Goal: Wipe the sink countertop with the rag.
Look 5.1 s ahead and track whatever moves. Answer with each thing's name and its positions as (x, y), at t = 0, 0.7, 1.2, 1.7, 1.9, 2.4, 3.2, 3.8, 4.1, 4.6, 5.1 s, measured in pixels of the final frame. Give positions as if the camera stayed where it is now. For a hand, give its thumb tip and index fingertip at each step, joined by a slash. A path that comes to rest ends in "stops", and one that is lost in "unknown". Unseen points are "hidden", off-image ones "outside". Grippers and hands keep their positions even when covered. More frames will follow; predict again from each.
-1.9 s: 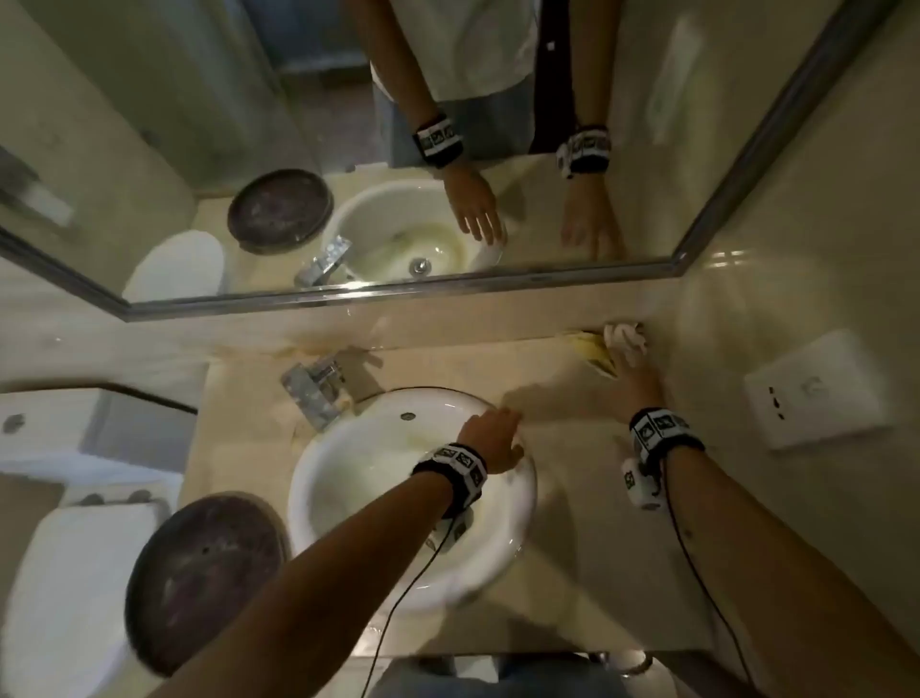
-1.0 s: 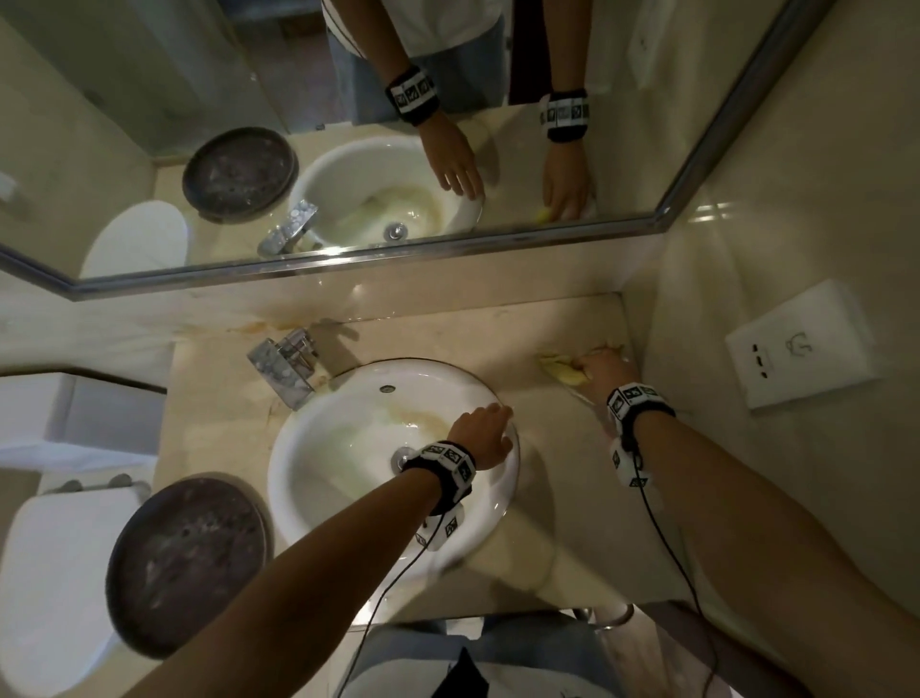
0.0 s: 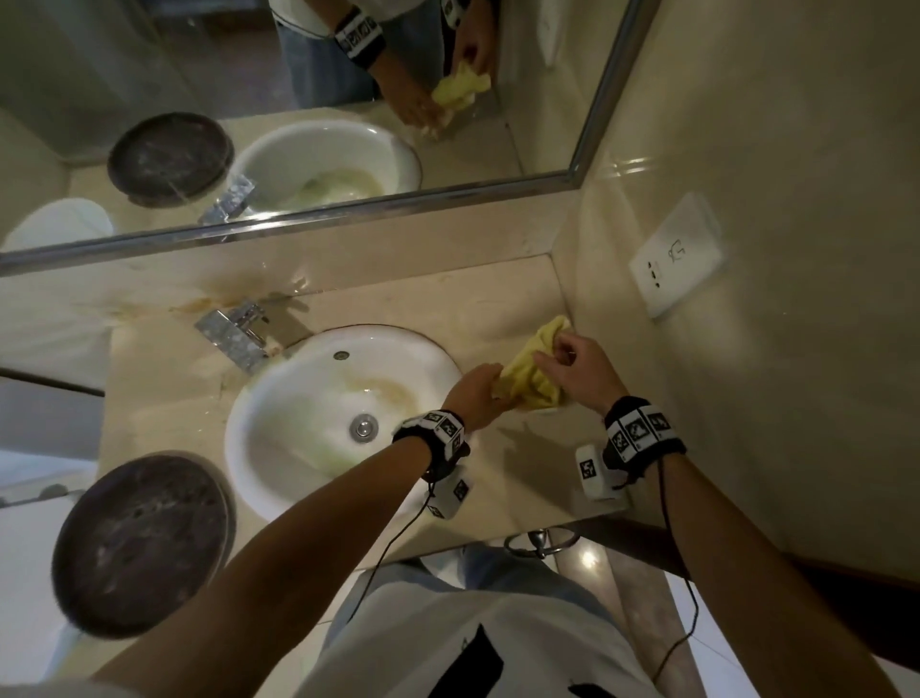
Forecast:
yellow rag: (532, 368) (526, 436) (505, 444) (411, 473) (328, 506) (236, 543) (281, 560) (353, 564) (387, 560) (434, 532) (456, 495)
left hand: (522, 398)/(506, 389) (481, 488)/(510, 444) (465, 504)/(492, 460) (397, 495)/(392, 476) (312, 535)/(314, 515) (235, 594)/(232, 565) (274, 595)/(287, 556) (331, 583)/(352, 566) (374, 562)/(383, 555) (411, 537)/(427, 524) (437, 523)/(450, 500)
right hand: (537, 359)/(565, 365) (526, 472)/(527, 430) (517, 470)/(509, 448) (413, 490)/(414, 468) (334, 533)/(331, 506) (262, 575)/(237, 554) (317, 575)/(286, 561) (370, 566)/(342, 557) (412, 560)/(392, 556) (446, 540)/(425, 523) (472, 514)/(451, 488)

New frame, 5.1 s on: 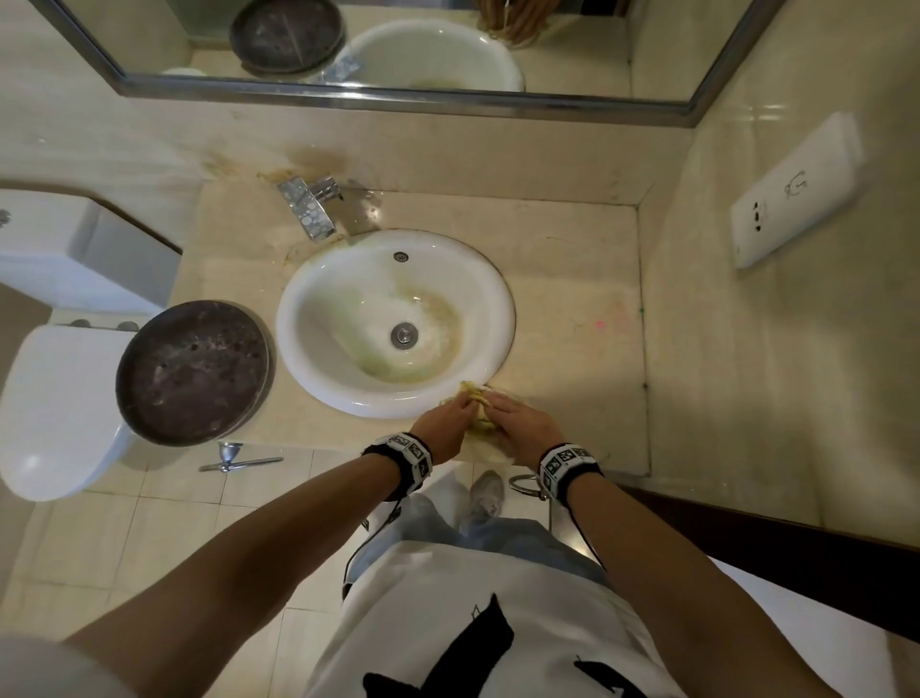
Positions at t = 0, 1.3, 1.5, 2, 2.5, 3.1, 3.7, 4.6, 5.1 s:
yellow rag: (479, 410) (457, 440) (476, 428) (523, 404) (519, 459) (539, 426) (552, 385) (566, 461) (573, 415)
left hand: (454, 428)/(471, 413) (432, 443)/(458, 436) (467, 429)/(478, 423) (515, 403)/(525, 398) (505, 464)/(522, 454) (519, 437)/(538, 418) (536, 398)/(551, 381) (539, 459)/(556, 452) (536, 447)/(572, 424)
right hand: (489, 431)/(475, 403) (480, 481)/(468, 454) (493, 469)/(486, 447) (533, 433)/(523, 401) (548, 498)/(524, 463) (553, 456)/(539, 419) (564, 425)/(557, 395) (585, 493)/(569, 458) (583, 432)/(572, 402)

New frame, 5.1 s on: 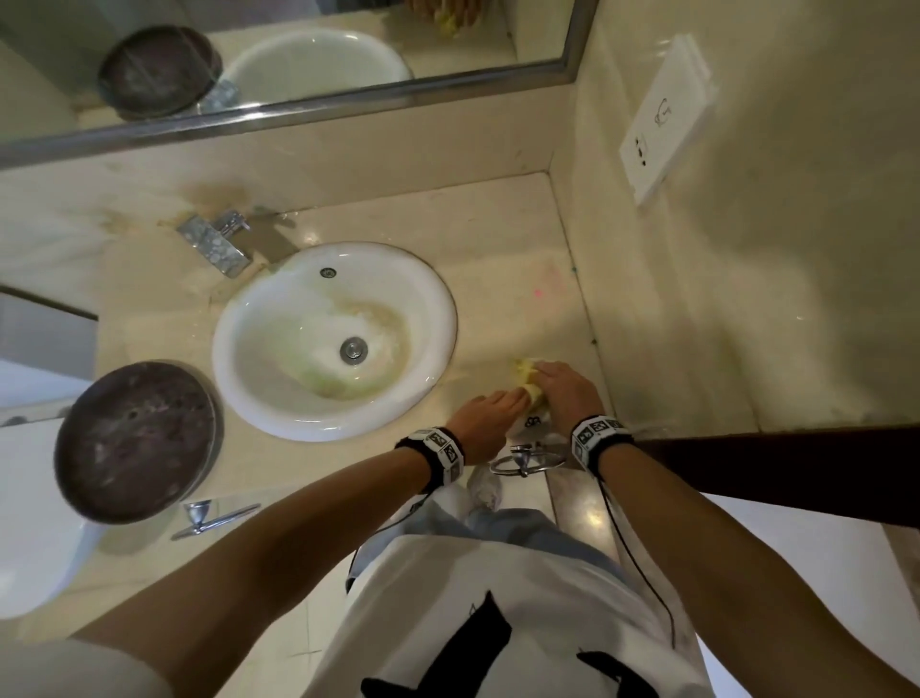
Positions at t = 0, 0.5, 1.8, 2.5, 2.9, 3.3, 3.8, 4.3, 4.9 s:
yellow rag: (529, 386) (521, 361) (523, 375) (576, 363) (552, 360) (482, 353) (439, 363) (445, 359) (461, 307)
left hand: (499, 426)/(529, 394) (503, 407)/(523, 370) (504, 363)/(513, 348) (471, 390)/(493, 369) (406, 400)/(407, 377) (379, 406)/(388, 386) (395, 405)/(413, 394) (413, 407)/(449, 389) (441, 366)/(468, 342)
right hand: (543, 400)/(526, 374) (533, 357)/(522, 341) (517, 356)/(517, 349) (568, 395)/(576, 365) (543, 374)/(559, 350) (469, 366)/(487, 333) (402, 386)/(455, 347) (431, 381)/(448, 341) (454, 329)/(460, 296)

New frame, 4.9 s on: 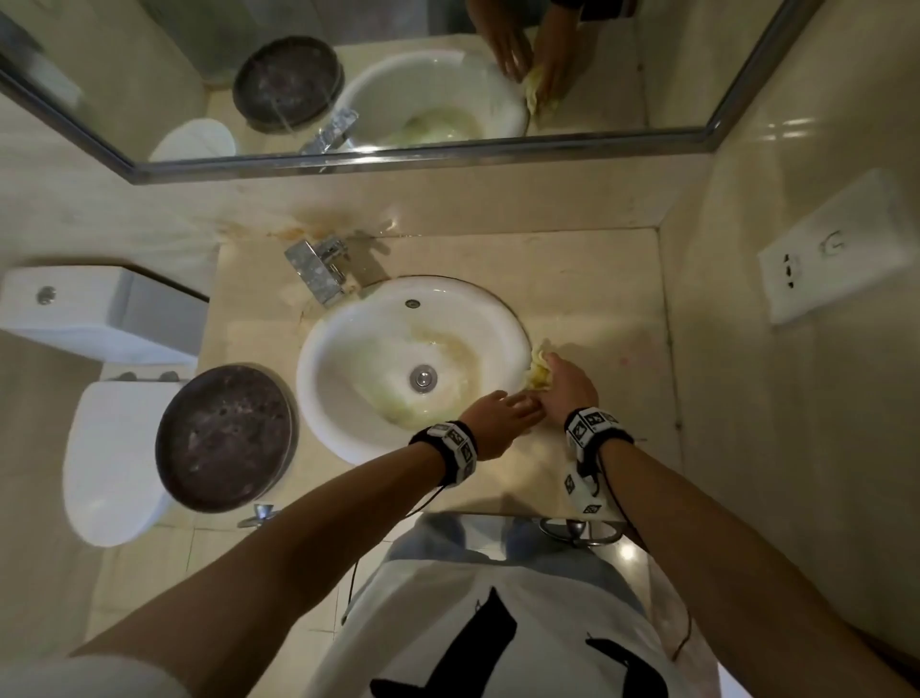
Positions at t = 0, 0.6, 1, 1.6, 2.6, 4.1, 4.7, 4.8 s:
yellow rag: (540, 368) (649, 436) (633, 429) (561, 374) (616, 419) (549, 309) (579, 328) (594, 339)
left hand: (511, 431)/(543, 410) (570, 479)/(622, 471) (569, 486)/(622, 484) (519, 447)/(557, 413) (567, 471)/(613, 445) (537, 359)/(553, 330) (546, 386)/(569, 353) (553, 401)/(580, 364)
right hand: (529, 390)/(541, 356) (641, 450)/(669, 435) (625, 448)/(656, 415) (554, 387)/(582, 361) (618, 429)/(643, 401) (552, 315)/(571, 299) (584, 334)/(602, 320) (595, 346)/(619, 333)

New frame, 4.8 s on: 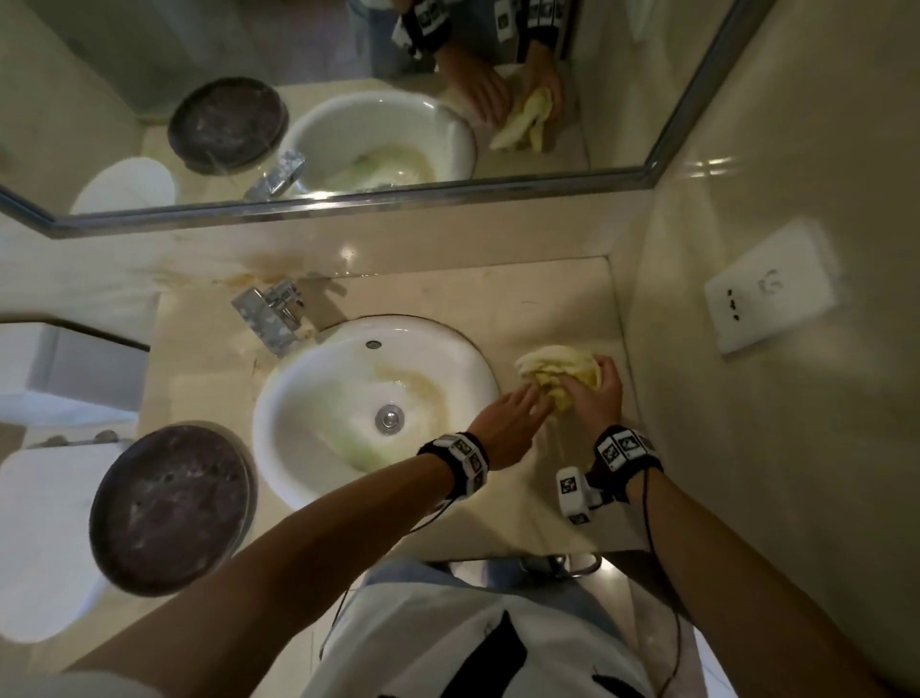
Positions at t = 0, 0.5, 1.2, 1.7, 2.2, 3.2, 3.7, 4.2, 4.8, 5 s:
yellow rag: (558, 371) (612, 433) (606, 406) (578, 345) (516, 349) (580, 403) (529, 372) (509, 347) (486, 316) (476, 306)
left hand: (524, 437)/(546, 396) (551, 491)/(597, 461) (543, 476)/(588, 440) (513, 445)/(548, 405) (499, 413)/(515, 372) (532, 460)/(560, 420) (498, 433)/(512, 390) (492, 399)/(500, 362) (470, 369)/(477, 332) (464, 358)/(470, 323)
right hand: (559, 378)/(581, 363) (606, 458)/(637, 429) (598, 430)/(617, 403) (572, 365)/(586, 337) (515, 361)/(524, 347) (567, 438)/(582, 409) (522, 403)/(533, 374) (510, 371)/(510, 346) (489, 341)/(478, 311) (484, 333)/(475, 305)

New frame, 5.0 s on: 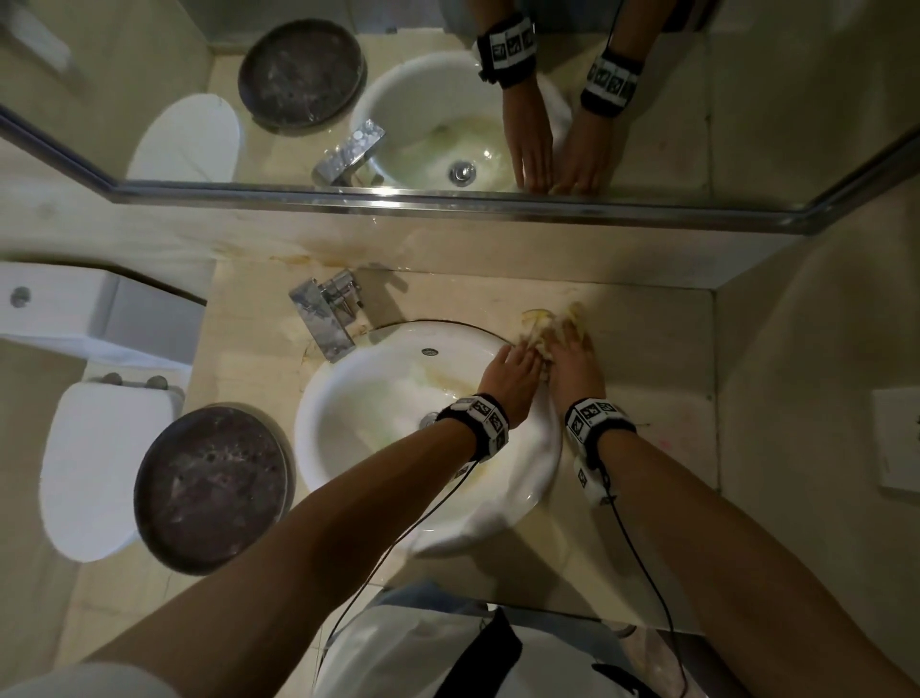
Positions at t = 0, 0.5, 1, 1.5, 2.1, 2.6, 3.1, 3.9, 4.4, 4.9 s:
yellow rag: (551, 330) (549, 342) (595, 403) (577, 395) (546, 347) (494, 300) (465, 296) (433, 297) (475, 309) (574, 373)
left hand: (531, 391)/(542, 352) (524, 401)/(536, 354) (571, 439)/(598, 390) (551, 442)/(568, 386) (524, 392)/(535, 342) (479, 353)/(478, 304) (449, 348)/(446, 300) (427, 348)/(417, 302) (478, 344)/(452, 287) (529, 384)/(574, 352)
right hand: (555, 361)/(549, 327) (561, 355)/(562, 336) (621, 408)/(634, 394) (576, 423)/(592, 386) (551, 373)/(551, 345) (502, 323)/(503, 296) (474, 313)/(476, 288) (449, 315)/(443, 300) (492, 311)/(490, 295) (593, 367)/(618, 353)

